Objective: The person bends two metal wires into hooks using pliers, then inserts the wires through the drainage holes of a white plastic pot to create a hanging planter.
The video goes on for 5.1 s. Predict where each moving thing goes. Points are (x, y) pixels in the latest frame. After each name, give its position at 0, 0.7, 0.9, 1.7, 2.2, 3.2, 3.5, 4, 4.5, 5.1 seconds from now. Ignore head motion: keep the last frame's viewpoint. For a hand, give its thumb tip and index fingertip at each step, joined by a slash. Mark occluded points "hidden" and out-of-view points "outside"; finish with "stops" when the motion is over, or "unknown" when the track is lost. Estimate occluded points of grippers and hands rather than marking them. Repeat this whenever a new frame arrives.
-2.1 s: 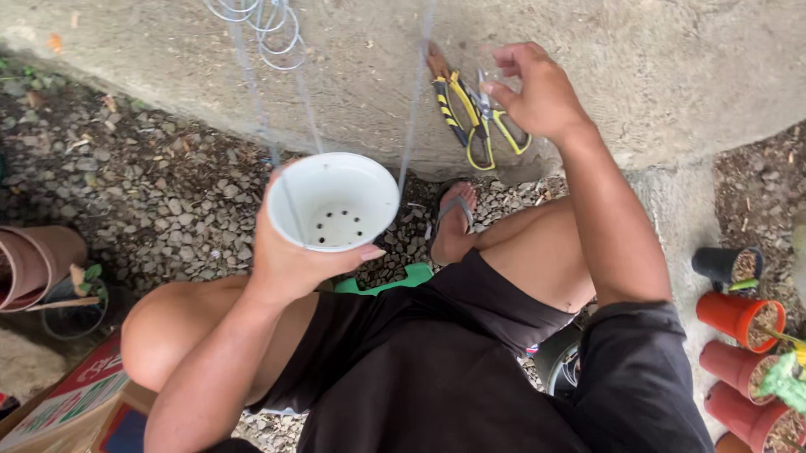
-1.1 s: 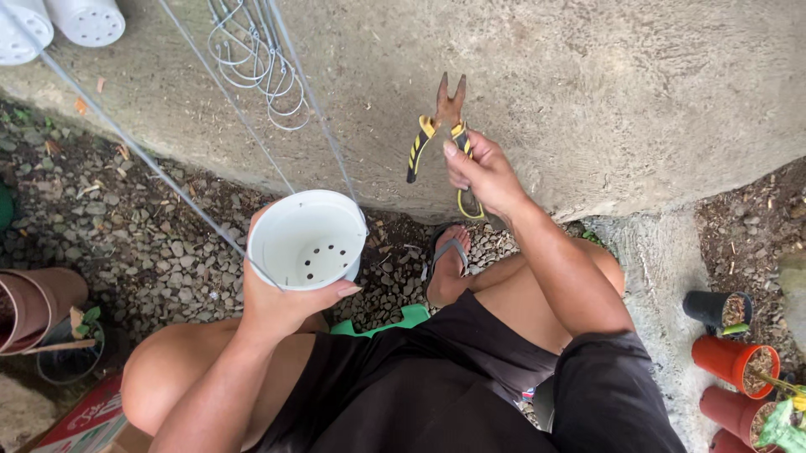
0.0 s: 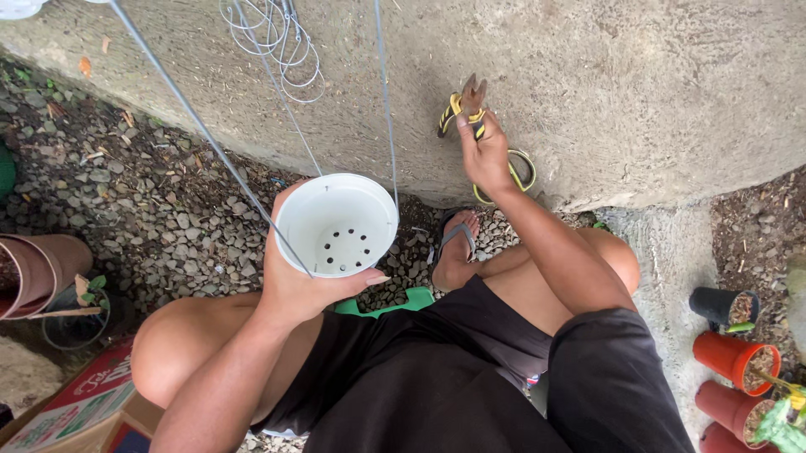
white plastic pot with hanging wires: (336, 226) (378, 264) (389, 285) (395, 285) (391, 288) (395, 292) (393, 292) (393, 294) (391, 295) (386, 290)
rusty pliers with yellow-black handles: (467, 116) (477, 144) (480, 197) (465, 212) (467, 214) (458, 227) (458, 228) (456, 234) (451, 237) (451, 227)
left hand: (378, 277)/(324, 186) (408, 331)/(367, 212) (415, 357)/(381, 233) (416, 365)/(382, 237) (378, 370)/(378, 241) (391, 368)/(374, 251) (390, 365)/(376, 247) (389, 362)/(375, 249) (382, 359)/(374, 249) (377, 353)/(370, 244)
right hand: (450, 97)/(454, 99) (471, 168)/(459, 148) (521, 214)/(492, 194) (516, 217)/(497, 191) (517, 227)/(488, 189) (495, 263)/(481, 205) (498, 256)/(489, 206) (501, 249)/(478, 195) (490, 243)/(474, 191) (490, 237)/(475, 191)

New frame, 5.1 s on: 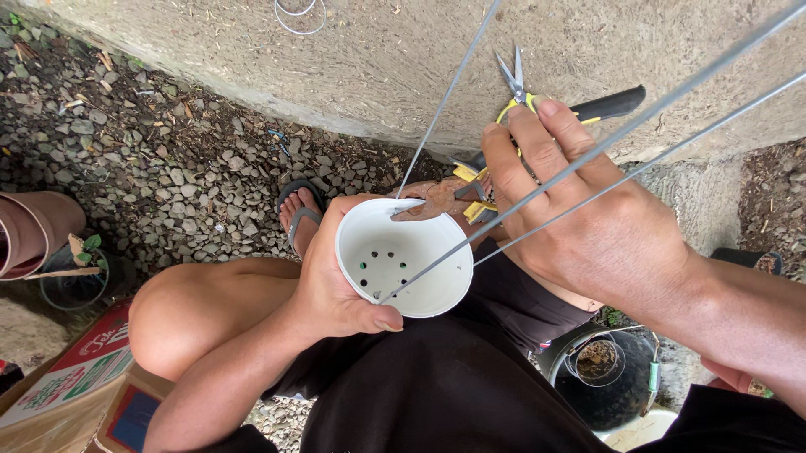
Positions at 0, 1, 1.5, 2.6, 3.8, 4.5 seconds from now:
white plastic pot with hanging wires: (403, 258) (404, 255) (404, 249) (411, 246) (402, 241) (400, 236)
rusty pliers with yellow-black handles: (481, 189) (481, 183) (479, 168) (484, 170) (477, 163) (479, 148)
left hand: (395, 327)/(384, 205) (402, 328)/(377, 212) (405, 322)/(372, 204) (407, 315)/(383, 202) (400, 311)/(369, 204) (395, 304)/(370, 196)
right hand: (524, 200)/(511, 147) (521, 196)/(515, 145) (518, 167)/(517, 137) (539, 194)/(529, 150) (535, 166)/(533, 147) (521, 159)/(510, 138)

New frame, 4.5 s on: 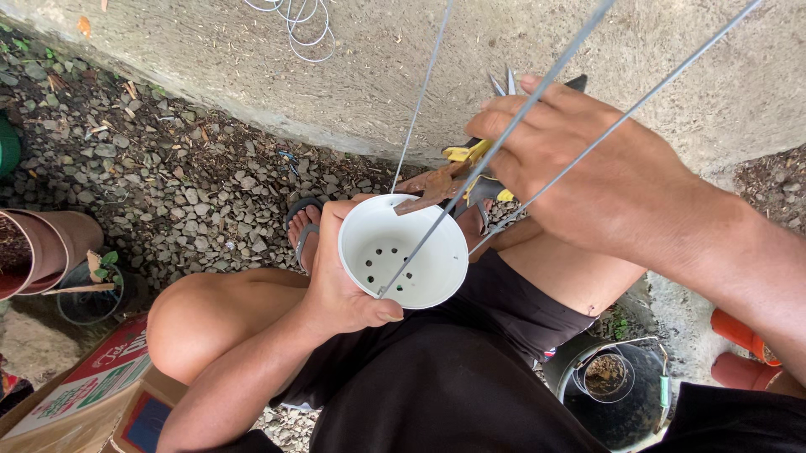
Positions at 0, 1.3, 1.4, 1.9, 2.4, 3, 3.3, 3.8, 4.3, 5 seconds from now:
white plastic pot with hanging wires: (402, 252) (407, 251) (406, 251) (404, 257) (397, 248) (379, 164) (348, 185) (364, 195) (371, 203) (392, 224)
rusty pliers with yellow-black handles: (474, 170) (466, 166) (465, 166) (465, 169) (478, 135) (468, 130) (439, 191) (459, 221) (478, 227) (485, 198)
left hand: (397, 315)/(373, 215) (405, 314)/(380, 214) (405, 313)/(379, 214) (403, 323)/(376, 218) (376, 314)/(374, 203) (320, 173)/(312, 127) (404, 251)/(288, 127) (408, 250)/(329, 147) (414, 252)/(348, 156) (424, 288)/(366, 172)
right hand: (512, 180)/(502, 161) (515, 158)/(542, 160) (512, 158)/(541, 161) (521, 164)/(538, 167) (463, 179)/(439, 153) (441, 159)/(417, 115) (400, 209)/(404, 151) (411, 231)/(424, 178) (443, 232)/(438, 197) (435, 256)/(443, 216)

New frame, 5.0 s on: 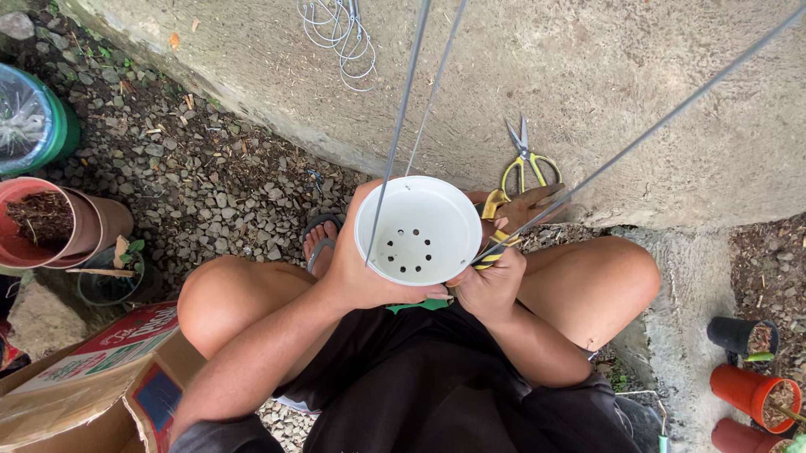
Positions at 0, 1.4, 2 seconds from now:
white plastic pot with hanging wires: (417, 232) (436, 258) (435, 261)
rusty pliers with yellow-black handles: (499, 223) (513, 196) (509, 200)
left hand: (438, 294)/(401, 184) (449, 317)/(427, 218) (447, 319)/(434, 219)
right hand: (450, 268)/(458, 238) (544, 197)/(536, 168) (535, 206)/(530, 181)

